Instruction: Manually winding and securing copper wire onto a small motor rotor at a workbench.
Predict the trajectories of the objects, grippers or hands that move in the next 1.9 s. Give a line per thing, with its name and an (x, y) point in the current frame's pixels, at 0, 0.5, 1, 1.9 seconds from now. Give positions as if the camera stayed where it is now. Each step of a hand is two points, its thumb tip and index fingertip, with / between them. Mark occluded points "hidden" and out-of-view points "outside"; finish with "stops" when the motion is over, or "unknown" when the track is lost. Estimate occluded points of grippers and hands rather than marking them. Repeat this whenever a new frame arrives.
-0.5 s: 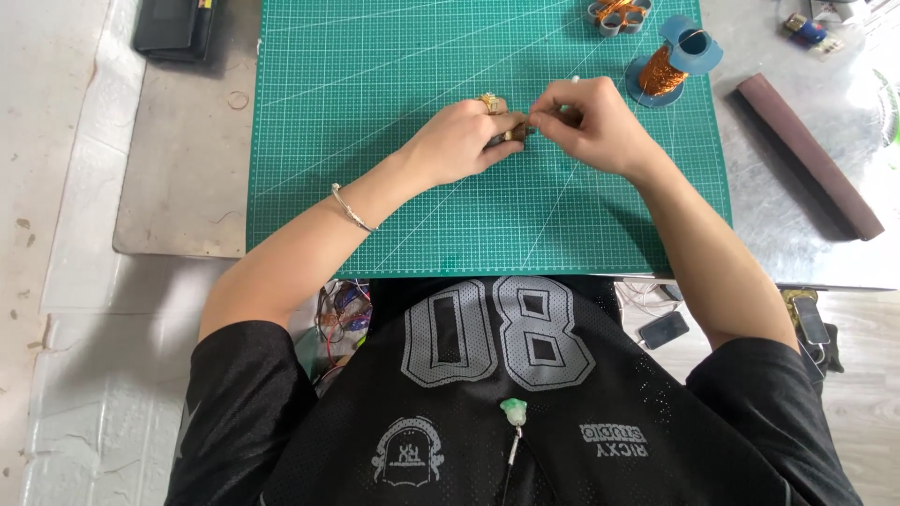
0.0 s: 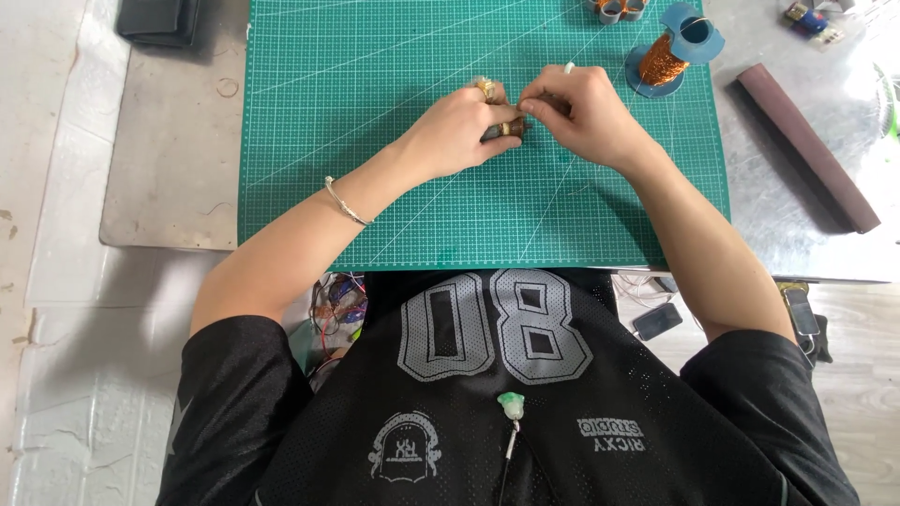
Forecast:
small motor rotor with copper windings: (505, 128) (502, 129) (501, 127) (503, 103)
left hand: (516, 146)/(514, 134) (514, 147)/(513, 132) (509, 142)/(511, 119) (511, 118)/(508, 90)

